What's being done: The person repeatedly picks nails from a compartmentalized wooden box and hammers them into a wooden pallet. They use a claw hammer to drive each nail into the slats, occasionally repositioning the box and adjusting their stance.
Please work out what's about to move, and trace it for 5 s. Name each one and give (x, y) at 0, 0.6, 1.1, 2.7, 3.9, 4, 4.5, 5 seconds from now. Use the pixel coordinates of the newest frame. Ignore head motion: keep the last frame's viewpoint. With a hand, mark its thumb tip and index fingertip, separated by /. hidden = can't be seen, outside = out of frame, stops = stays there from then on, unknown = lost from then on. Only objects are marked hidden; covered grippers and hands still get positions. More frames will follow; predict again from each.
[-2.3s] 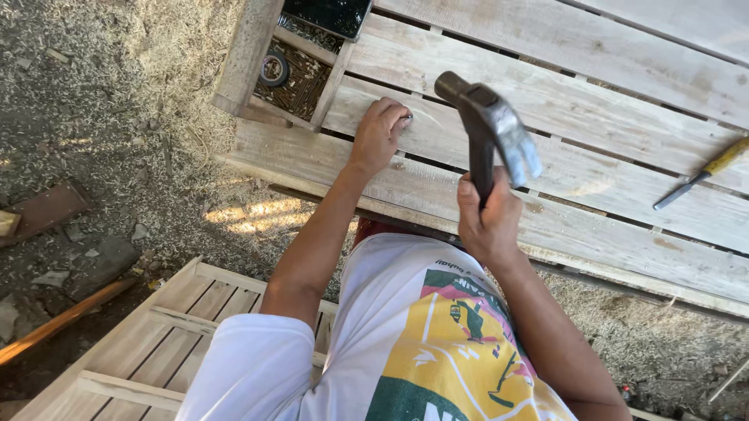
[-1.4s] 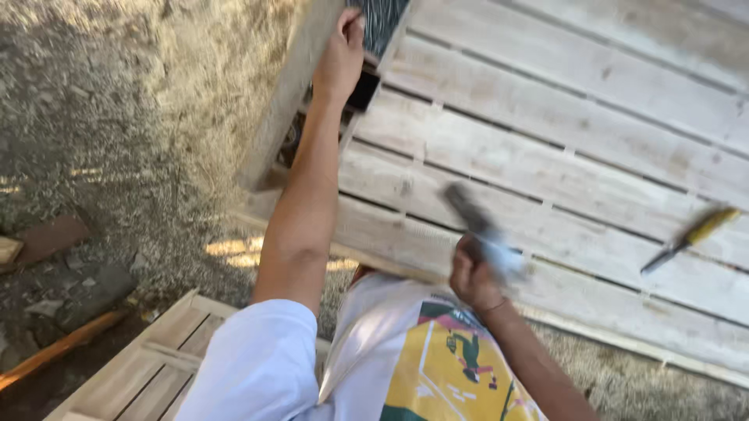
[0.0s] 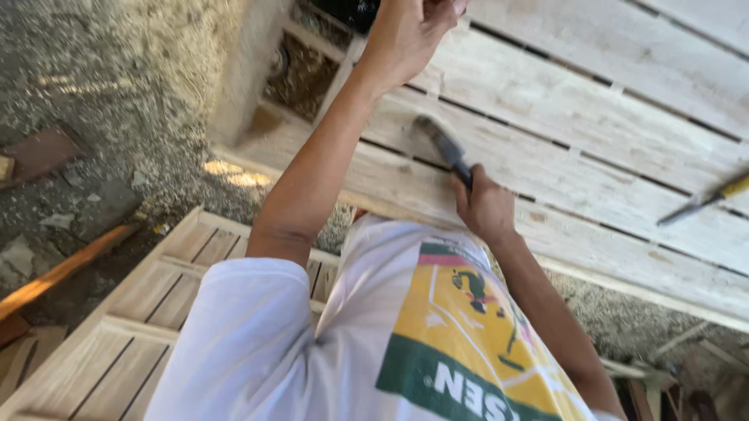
black claw hammer: (452, 156) (507, 111) (508, 170) (514, 114) outside outside outside (525, 32)
right hand: (455, 184)/(469, 184) (476, 146)/(482, 154) (482, 154)/(490, 157) (485, 131)/(489, 133) (552, 20)/(548, 30) (561, 18)/(555, 18) outside (493, 53)/(505, 55)

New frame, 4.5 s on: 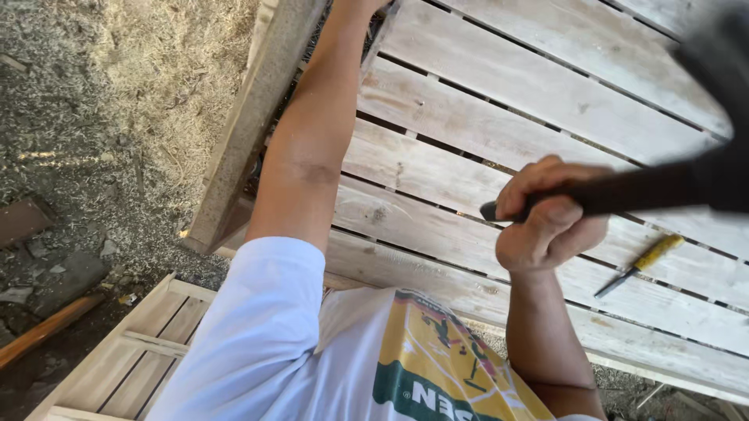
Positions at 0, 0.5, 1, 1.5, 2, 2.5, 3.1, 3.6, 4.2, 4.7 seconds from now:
black claw hammer: (650, 187) (481, 168) (568, 85) (641, 74) (666, 103) (485, 93) outside (685, 48) (531, 10) (503, 40)
right hand: (522, 186)/(508, 176) (456, 184)/(465, 182) (524, 138)/(518, 144) (546, 120)/(533, 118) (550, 125)/(538, 117) (471, 115)/(477, 124) (550, 61)/(543, 75) (592, 70)/(571, 57) (508, 47)/(510, 60) (488, 74)/(502, 82)

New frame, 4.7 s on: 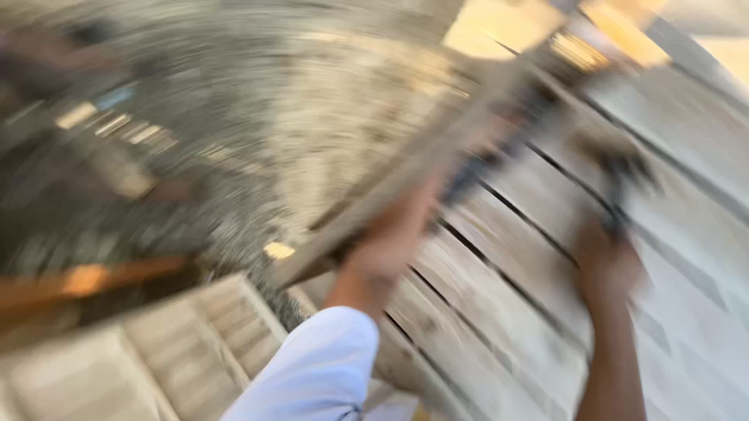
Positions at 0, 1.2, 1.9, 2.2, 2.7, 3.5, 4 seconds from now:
black claw hammer: (616, 196) (693, 223) (710, 118) outside (674, 147) (698, 157) (565, 410)
left hand: (506, 102)/(508, 91) (620, 85)/(634, 75) (618, 85)/(631, 75) (587, 153)/(593, 114) (598, 162)/(595, 122) (609, 162)/(612, 124) (580, 220)/(594, 194)
right hand: (589, 221)/(602, 232) (660, 235)/(649, 258) (677, 146)/(675, 167) outside/(736, 159) (681, 153)/(678, 166) (665, 179)/(660, 200) outside

